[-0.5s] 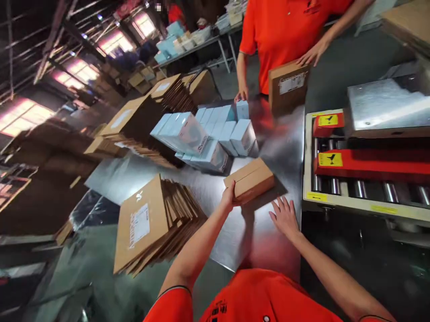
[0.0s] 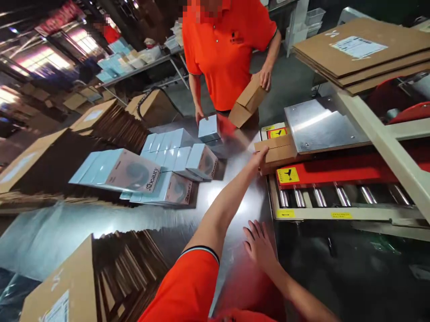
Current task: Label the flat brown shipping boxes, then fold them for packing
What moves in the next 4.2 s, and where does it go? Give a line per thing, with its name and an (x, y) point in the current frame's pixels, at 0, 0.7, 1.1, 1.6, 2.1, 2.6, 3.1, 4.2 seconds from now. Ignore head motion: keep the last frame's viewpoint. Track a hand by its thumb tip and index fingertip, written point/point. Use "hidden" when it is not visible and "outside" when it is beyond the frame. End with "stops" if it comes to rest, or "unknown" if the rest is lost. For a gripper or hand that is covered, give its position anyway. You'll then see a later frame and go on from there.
brown cardboard shipping box: (57, 293) (66, 296) (42, 297) (198, 253) (207, 252) (188, 250) (200, 266) (209, 256)
light blue product box: (175, 190) (175, 190) (175, 190) (175, 190) (175, 190) (175, 190) (170, 185) (213, 246)
left hand: (264, 147)/(264, 154) outside outside (121, 301)/(144, 266) (167, 269)/(170, 257) (150, 305)/(158, 277) (135, 288)/(149, 263) (163, 286)/(173, 282)
right hand: (246, 241)/(242, 228) outside/(93, 305) (72, 283)/(100, 227) (194, 263)/(197, 219) (220, 247)/(216, 250) (192, 273)/(192, 265) (161, 201)/(148, 194) (208, 255)/(207, 217)

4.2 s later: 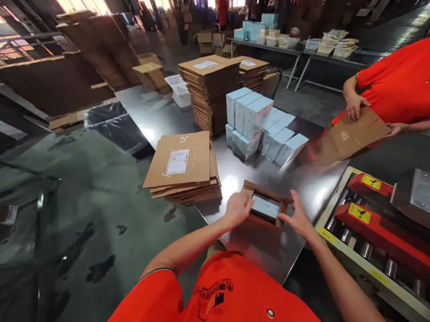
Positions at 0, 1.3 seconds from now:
brown cardboard shipping box: (265, 210) (334, 184)
left hand: (252, 198)/(252, 202) (326, 174)/(319, 178)
right hand: (280, 209)/(291, 189) (289, 222)/(288, 214)

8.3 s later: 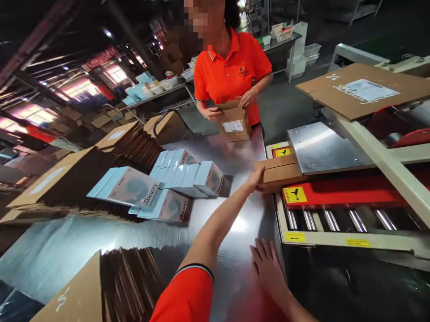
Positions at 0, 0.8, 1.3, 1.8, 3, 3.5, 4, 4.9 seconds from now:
brown cardboard shipping box: (73, 298) outside outside (184, 299) hidden (173, 316) (174, 301) outside
light blue product box: (168, 207) (168, 207) (168, 207) (168, 207) (168, 207) (168, 207) (168, 207) (185, 211)
left hand: (258, 166)/(260, 174) outside outside outside unknown
right hand: (253, 259)/(248, 245) outside/(104, 312) (44, 317)/(99, 239) (198, 246)/(215, 207) unknown

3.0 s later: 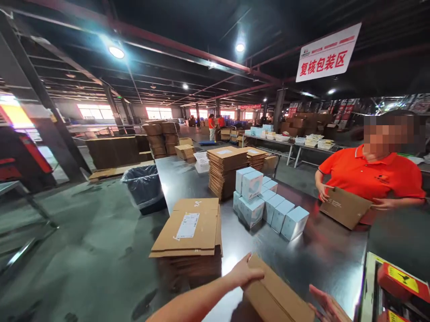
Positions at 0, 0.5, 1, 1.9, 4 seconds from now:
brown cardboard shipping box: hidden (258, 284) (257, 276) (262, 305) outside
light blue product box: (252, 212) (252, 212) (252, 212) (258, 230) hidden

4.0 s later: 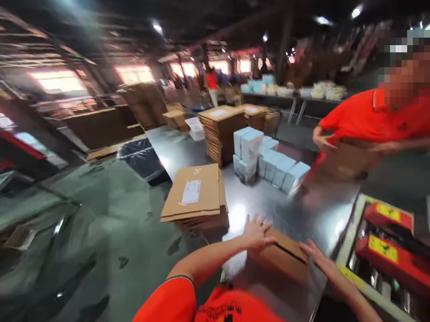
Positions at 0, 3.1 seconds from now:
brown cardboard shipping box: (191, 191) (284, 241)
left hand: (278, 238)/(273, 221) (258, 227)/(265, 228)

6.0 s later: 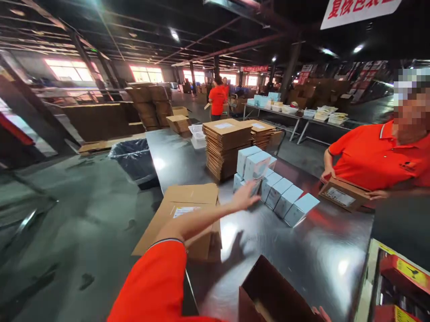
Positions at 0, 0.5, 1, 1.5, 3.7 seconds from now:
brown cardboard shipping box: hidden outside outside (270, 312) hidden
light blue product box: (259, 167) (271, 169) outside (267, 309) hidden
left hand: (260, 182)/(251, 174) (269, 170)/(259, 168) outside/(309, 312) (253, 316)/(254, 292) (153, 230)/(152, 225)

